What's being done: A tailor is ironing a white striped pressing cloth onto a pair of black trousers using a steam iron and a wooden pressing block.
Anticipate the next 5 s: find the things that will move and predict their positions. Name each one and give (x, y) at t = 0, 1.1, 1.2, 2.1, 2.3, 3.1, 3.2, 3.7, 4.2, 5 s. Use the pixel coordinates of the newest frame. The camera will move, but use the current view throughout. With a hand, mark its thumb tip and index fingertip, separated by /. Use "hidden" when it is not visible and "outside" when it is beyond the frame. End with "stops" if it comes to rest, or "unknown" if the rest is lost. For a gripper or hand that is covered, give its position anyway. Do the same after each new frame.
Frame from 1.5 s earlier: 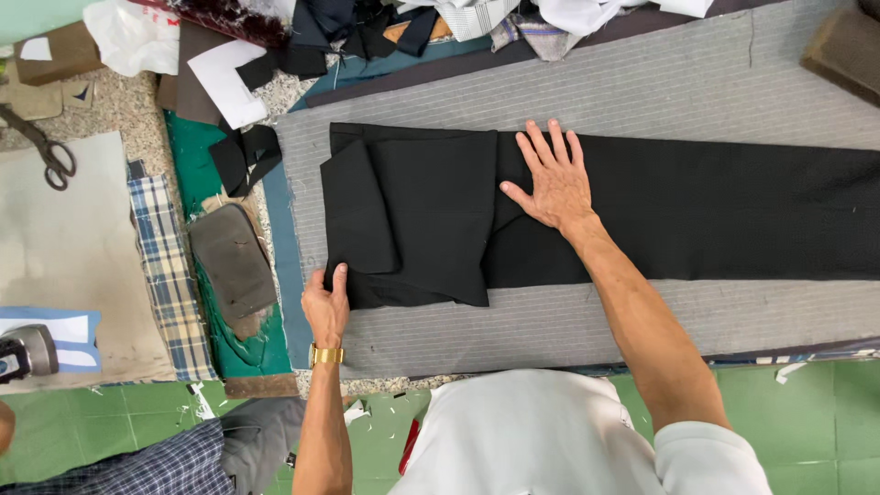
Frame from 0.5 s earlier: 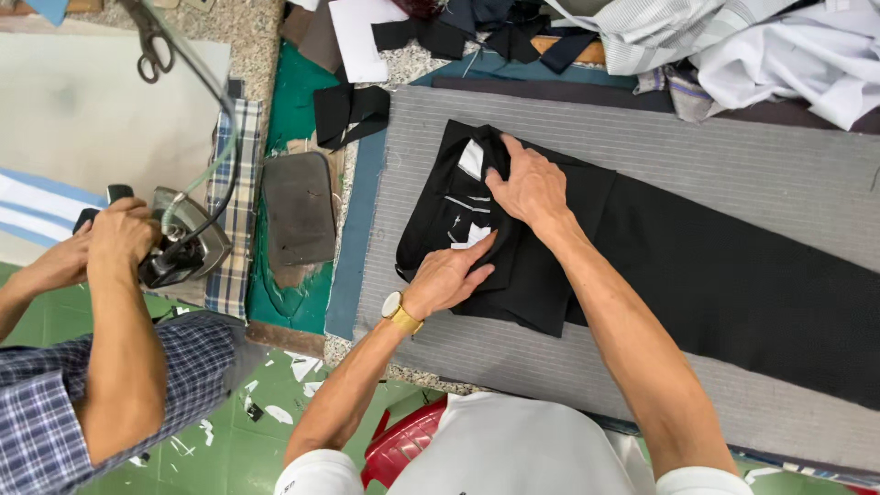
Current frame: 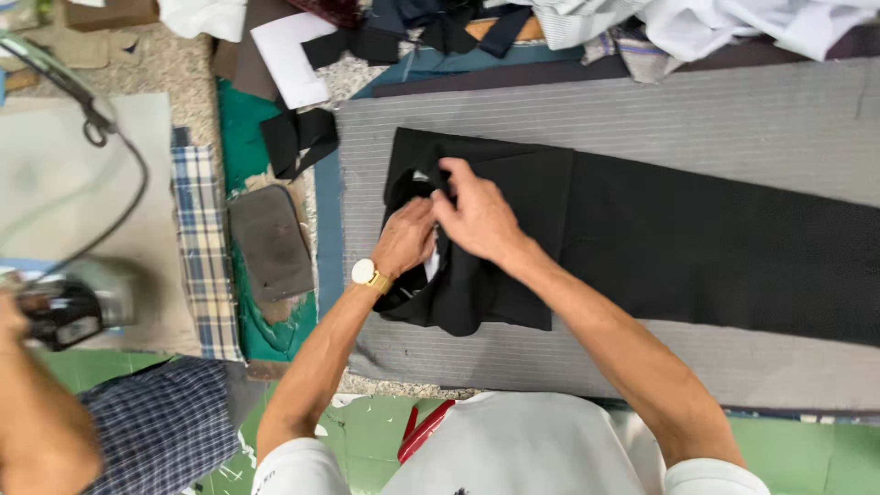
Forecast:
left hand: (435, 232)/(439, 217) (434, 210)/(443, 201) (426, 214)/(435, 205) (392, 231)/(372, 224) (406, 192)/(397, 183) (322, 88)/(339, 103) (251, 92)/(268, 103) (419, 223)/(385, 212) (384, 214)/(366, 212) (618, 194)/(613, 147)
right hand: (437, 197)/(441, 162) (424, 242)/(424, 198) (419, 239)/(422, 195) (580, 219)/(575, 202) (589, 211)/(593, 192) (572, 213)/(582, 194) (572, 213)/(582, 195) (576, 201)/(584, 175) (557, 196)/(577, 150) (684, 210)/(713, 168)

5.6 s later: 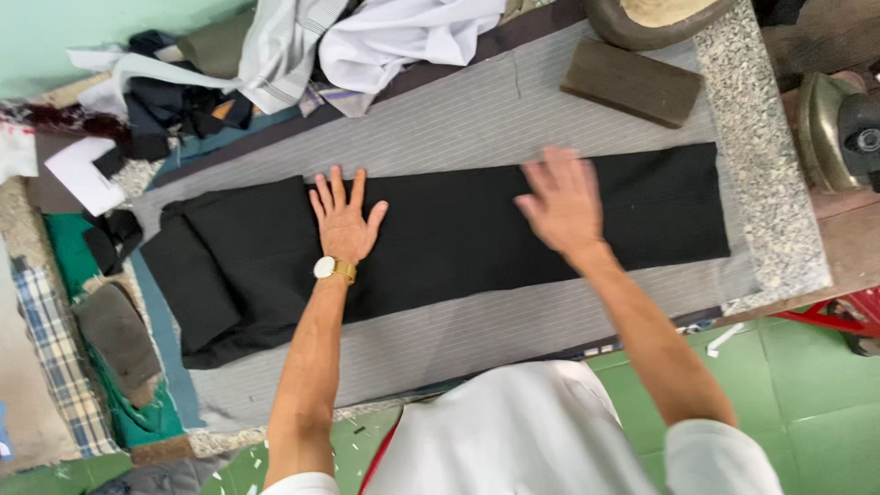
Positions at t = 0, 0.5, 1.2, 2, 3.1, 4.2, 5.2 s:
wooden pressing block: (631, 83) (631, 83) (630, 82) (371, 173) (360, 174) stops
left hand: (387, 205)/(362, 171) (387, 202)/(362, 168) (340, 209)/(306, 183) (321, 260)/(289, 241) (242, 344)/(234, 359) (341, 314)/(362, 322) (330, 331)/(337, 330)
right hand: (519, 199)/(527, 162) (616, 202)/(629, 164) (616, 116)/(636, 74) (368, 206)/(358, 171) (316, 268)/(312, 242) (344, 287)/(327, 250) (339, 306)/(326, 265)

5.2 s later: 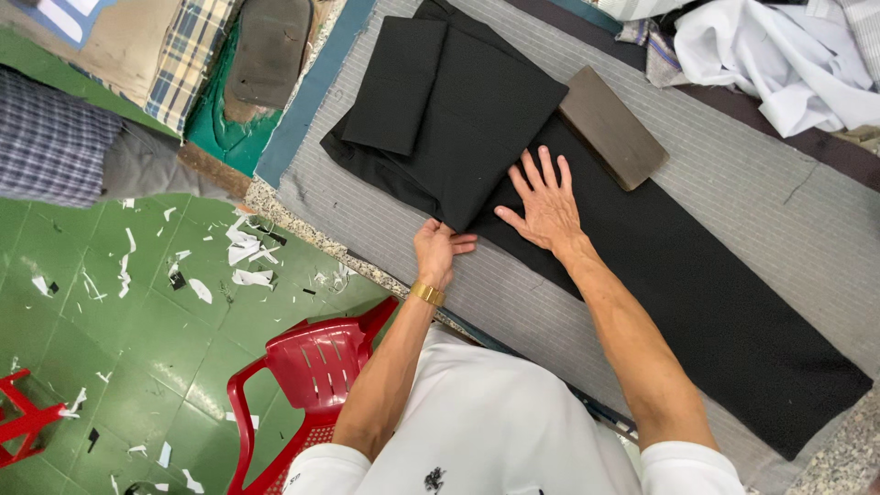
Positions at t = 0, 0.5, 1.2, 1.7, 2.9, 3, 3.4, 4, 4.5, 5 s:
black trousers: (594, 237) (586, 235) (573, 228) stops
left hand: (451, 218)/(453, 222) (460, 233)/(469, 250) (590, 230)/(608, 205) (639, 258)/(662, 222) (743, 312)/(770, 262) (730, 273)/(738, 227) (705, 262)/(710, 211) (706, 266)/(720, 224) (704, 265)/(716, 219) (714, 250)/(727, 248)
right hand: (493, 210)/(509, 168) (487, 215)/(507, 173) (604, 249)/(645, 231) (727, 314)/(781, 311) (806, 361)/(848, 336) (782, 348)/(819, 323) (805, 362)/(833, 337) (798, 358)/(828, 331) (821, 367)/(853, 341) (847, 377)/(868, 368)

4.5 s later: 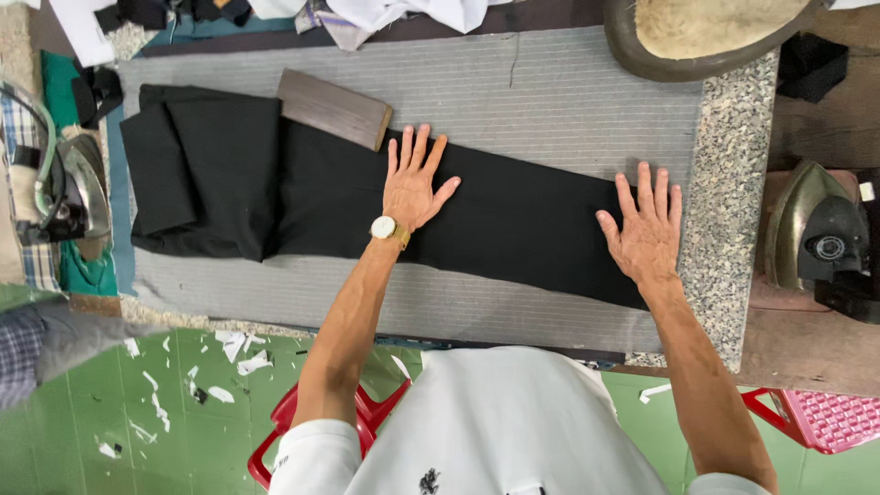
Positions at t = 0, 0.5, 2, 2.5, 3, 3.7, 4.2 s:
wooden pressing block: (334, 110) (334, 110) (334, 110) (334, 110) (335, 110) (308, 112) (393, 135)
steam iron with black handle: (825, 241) (825, 241) (833, 249) (774, 245) (473, 168) (431, 140) (643, 186)
left hand: (461, 179)/(445, 135) (473, 159)/(480, 152) (390, 278)/(389, 265) (320, 272)/(304, 250) (320, 134)/(337, 76) (307, 143)/(300, 78) (384, 167)/(398, 110)
right hand: (597, 214)/(620, 175) (641, 208)/(651, 191) (849, 212)/(859, 244) (800, 198)/(831, 243) (469, 167)/(513, 164) (387, 148)/(430, 144) (585, 187)/(618, 190)

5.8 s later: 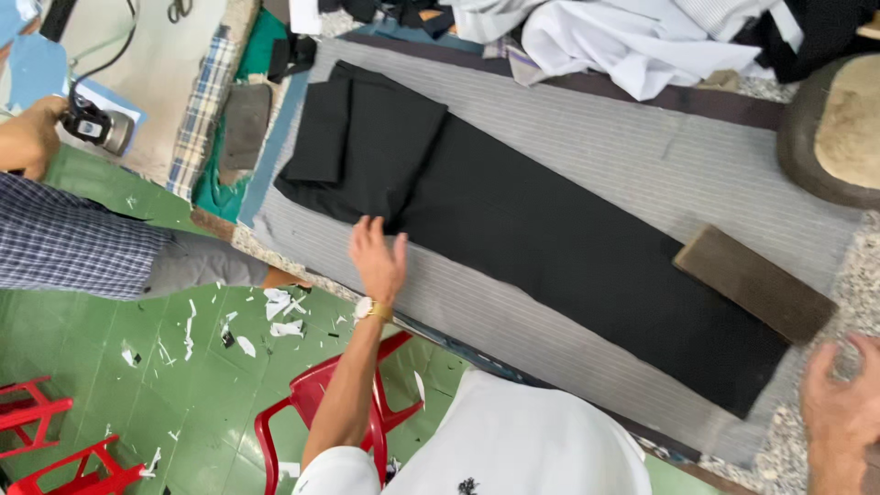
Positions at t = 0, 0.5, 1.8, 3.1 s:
wooden pressing block: (753, 283) (753, 283) (739, 277) (705, 254)
left hand: (405, 236)/(383, 219) (447, 198)/(440, 169) (375, 260)/(375, 256) (468, 261)/(463, 265)
right hand: (816, 334)/(832, 328) (574, 245)/(582, 226) (733, 324)/(772, 299) (673, 393)/(687, 347)

